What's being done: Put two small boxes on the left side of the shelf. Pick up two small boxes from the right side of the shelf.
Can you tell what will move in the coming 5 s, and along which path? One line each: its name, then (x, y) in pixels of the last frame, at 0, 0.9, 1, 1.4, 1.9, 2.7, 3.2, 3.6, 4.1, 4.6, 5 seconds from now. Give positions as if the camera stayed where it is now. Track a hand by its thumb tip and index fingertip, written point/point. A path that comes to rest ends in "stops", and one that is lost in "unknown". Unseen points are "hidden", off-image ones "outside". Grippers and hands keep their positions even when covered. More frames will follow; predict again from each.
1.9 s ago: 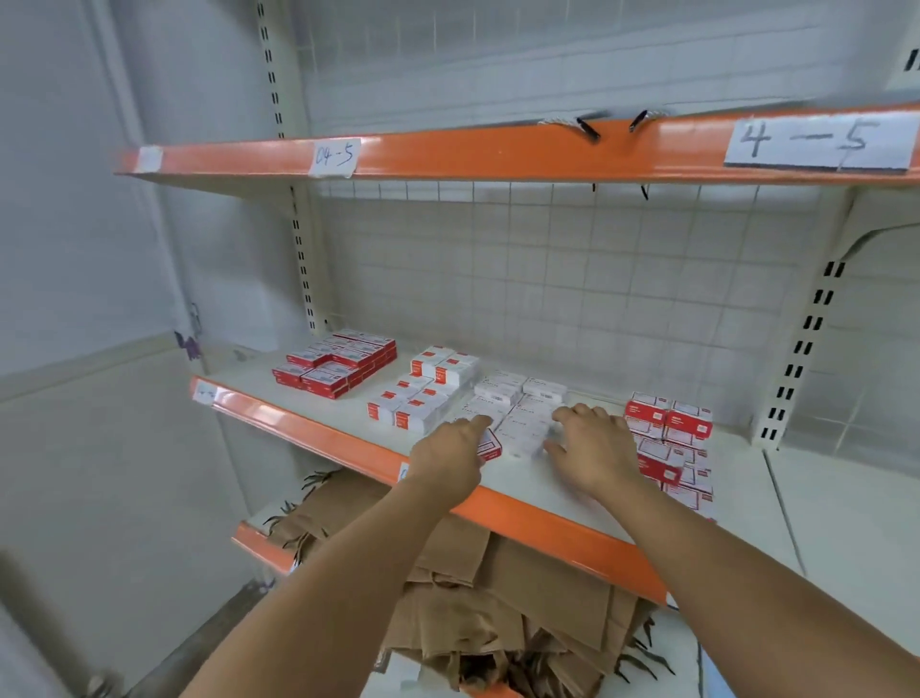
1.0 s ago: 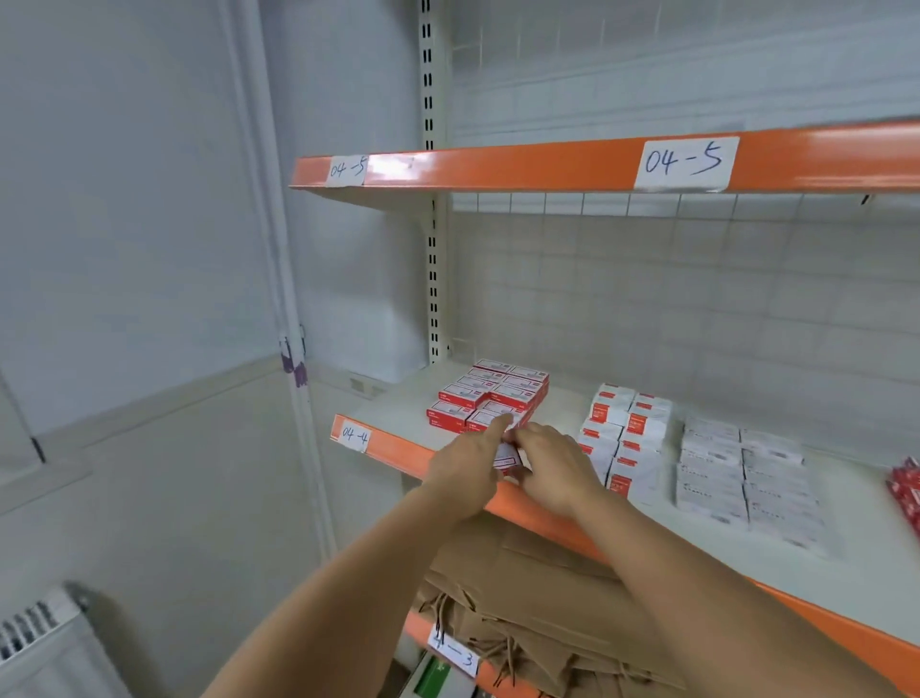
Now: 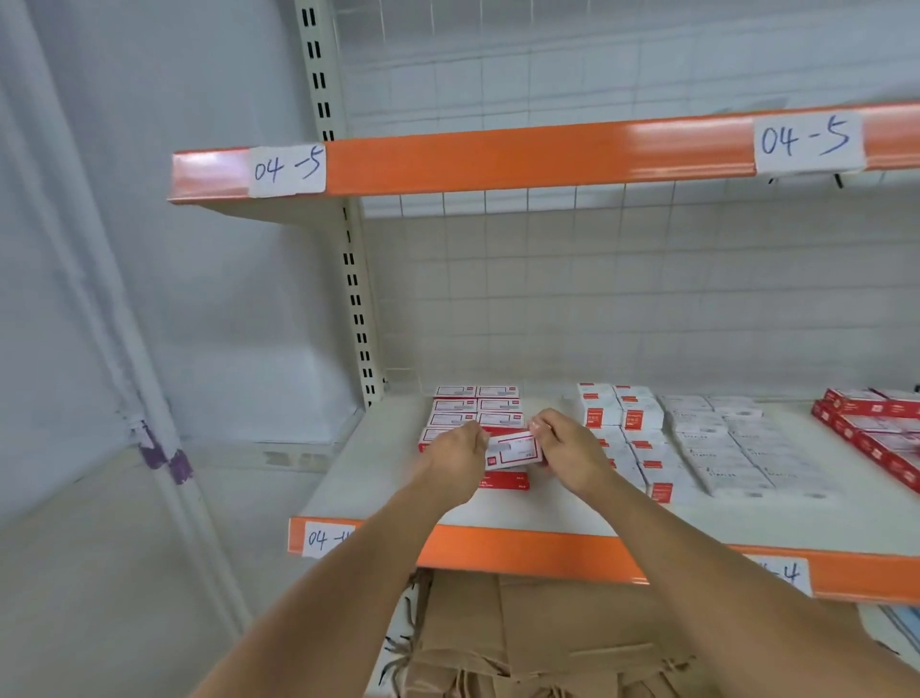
left hand: (479, 427)/(480, 445) (511, 427)/(505, 389) (510, 426)/(508, 398) (460, 436)/(459, 421) (481, 428)/(479, 412) outside outside outside outside outside outside
right hand: (530, 416)/(527, 430) (542, 440)/(501, 394) (537, 439)/(505, 405) (507, 443)/(509, 416) (524, 443)/(532, 422) outside outside outside outside outside outside

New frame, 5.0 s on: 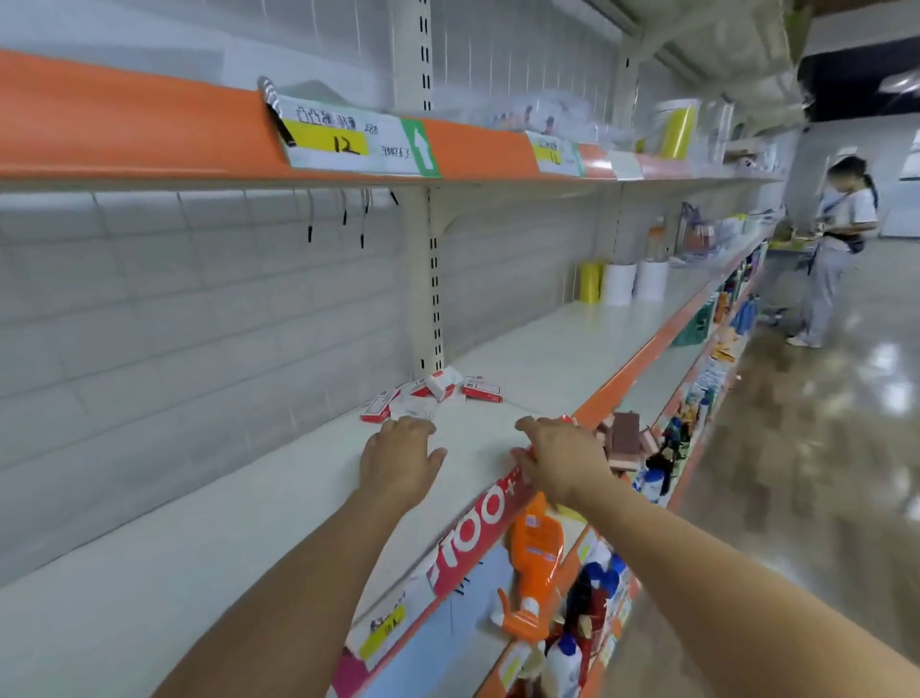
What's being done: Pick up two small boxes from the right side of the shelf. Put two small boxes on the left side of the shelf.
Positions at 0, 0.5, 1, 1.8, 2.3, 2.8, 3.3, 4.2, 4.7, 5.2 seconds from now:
flat red and white box: (483, 393) (483, 393) (474, 389) (393, 466) (198, 675) hidden hidden hidden hidden hidden
small white staples box: hidden (432, 409) (432, 409) (348, 496) outside hidden hidden hidden hidden hidden
left hand: (443, 443)/(433, 423) (425, 421)/(423, 388) (432, 408)/(424, 390) (355, 499)/(331, 481) outside unknown
right hand: (512, 441)/(520, 421) (486, 400)/(486, 384) (482, 390)/(480, 380) (408, 457)/(376, 440) (232, 655)/(167, 641) unknown

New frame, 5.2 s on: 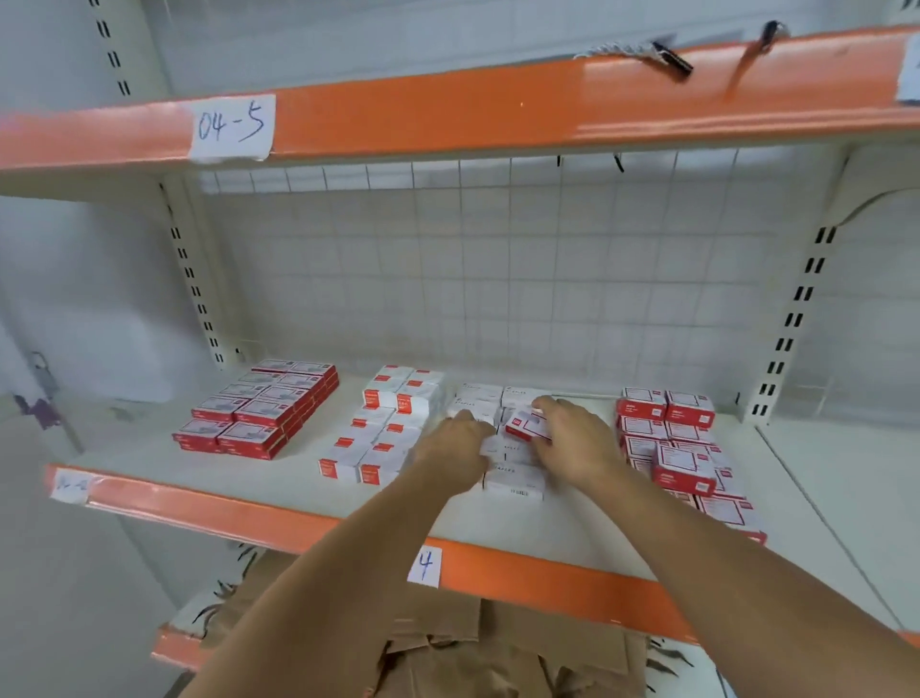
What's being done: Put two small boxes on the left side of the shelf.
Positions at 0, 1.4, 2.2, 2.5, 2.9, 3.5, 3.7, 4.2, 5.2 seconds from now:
flat red and white box: (526, 425) (252, 426) (195, 419) (196, 418) (196, 420) (196, 422) (196, 422) (196, 422) hidden
small white staples box: (490, 446) hidden hidden hidden hidden (458, 449) (463, 447) (523, 414) (523, 417)
left hand: (491, 455)/(492, 421) (243, 427)/(270, 409) (189, 430)/(190, 405) (192, 424)/(195, 400) (225, 404)/(234, 376) (413, 426)/(434, 403) (424, 430)/(454, 401) (458, 419)/(486, 394) (663, 479)/(662, 431)
right hand: (538, 433)/(535, 405) (259, 424)/(264, 390) (211, 425)/(224, 405) (207, 420)/(216, 403) (253, 408)/(276, 394) (500, 453)/(497, 416) (487, 460)/(482, 422) (538, 420)/(537, 396) (695, 479)/(689, 437)

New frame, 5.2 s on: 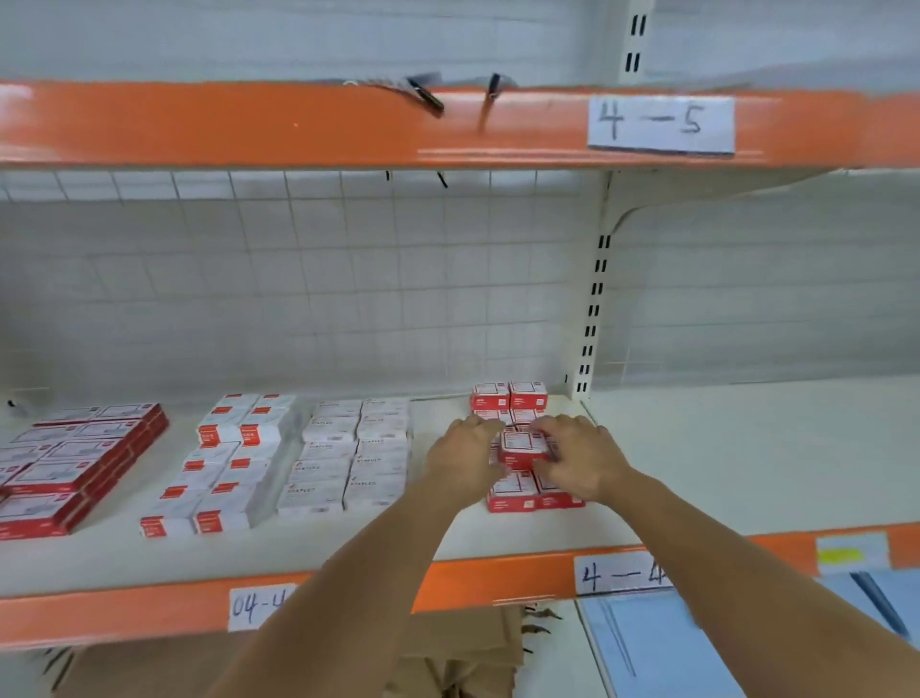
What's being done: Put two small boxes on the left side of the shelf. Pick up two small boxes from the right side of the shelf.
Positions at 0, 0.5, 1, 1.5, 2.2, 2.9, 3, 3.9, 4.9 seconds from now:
chunky red box with white label: (525, 448) (500, 415) (504, 405) (489, 410) stops
left hand: (508, 461)/(504, 419) (493, 423)/(490, 395) (511, 403)/(503, 376) (722, 446)/(706, 425) outside outside outside outside outside
right hand: (532, 456)/(526, 420) (516, 417)/(501, 395) (522, 401)/(519, 390) (771, 460)/(783, 424) outside outside outside outside outside

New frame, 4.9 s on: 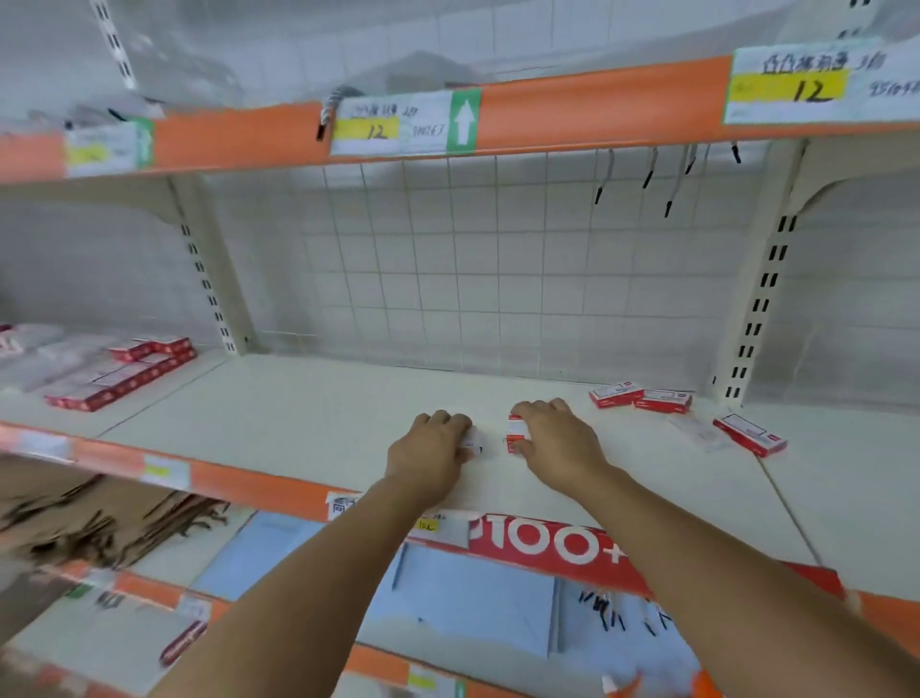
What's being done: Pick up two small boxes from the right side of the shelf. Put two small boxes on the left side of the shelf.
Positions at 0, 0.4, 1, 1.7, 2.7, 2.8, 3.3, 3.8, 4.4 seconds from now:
white box with orange patches: (517, 435) (315, 461) outside outside outside outside outside outside outside
small white staples box: (470, 445) (265, 482) outside outside outside outside outside outside (14, 348)
left hand: (469, 438)/(470, 415) (245, 488)/(249, 463) outside outside outside outside outside outside outside/(14, 331)
right hand: (523, 435)/(513, 404) (311, 466)/(296, 438) outside outside outside outside outside outside (24, 355)/(29, 336)

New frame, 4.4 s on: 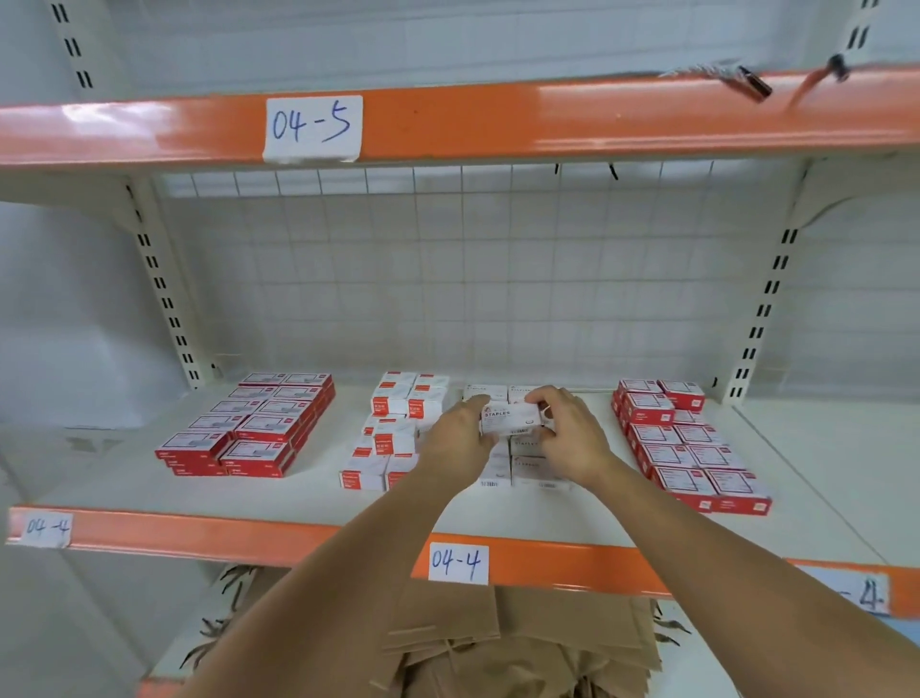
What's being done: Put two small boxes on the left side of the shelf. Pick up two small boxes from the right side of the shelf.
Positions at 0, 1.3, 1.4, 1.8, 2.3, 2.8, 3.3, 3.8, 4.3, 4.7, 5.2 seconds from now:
white box with orange patches: (395, 436) (394, 438) (394, 437) (385, 432) (375, 417) (379, 416) (377, 416) (377, 416) hidden hidden hidden
left hand: (492, 427)/(486, 391) (363, 413)/(367, 399) (353, 421)/(357, 403) (352, 417)/(356, 389) (343, 425)/(350, 393) (349, 428)/(355, 399) (424, 426)/(421, 399) (799, 608)/(772, 552) outside outside outside
right hand: (543, 429)/(525, 398) (396, 447)/(405, 413) (400, 446)/(403, 409) (395, 425)/(393, 410) (385, 411)/(386, 399) (386, 411)/(390, 397) (503, 441)/(513, 410) outside outside outside outside

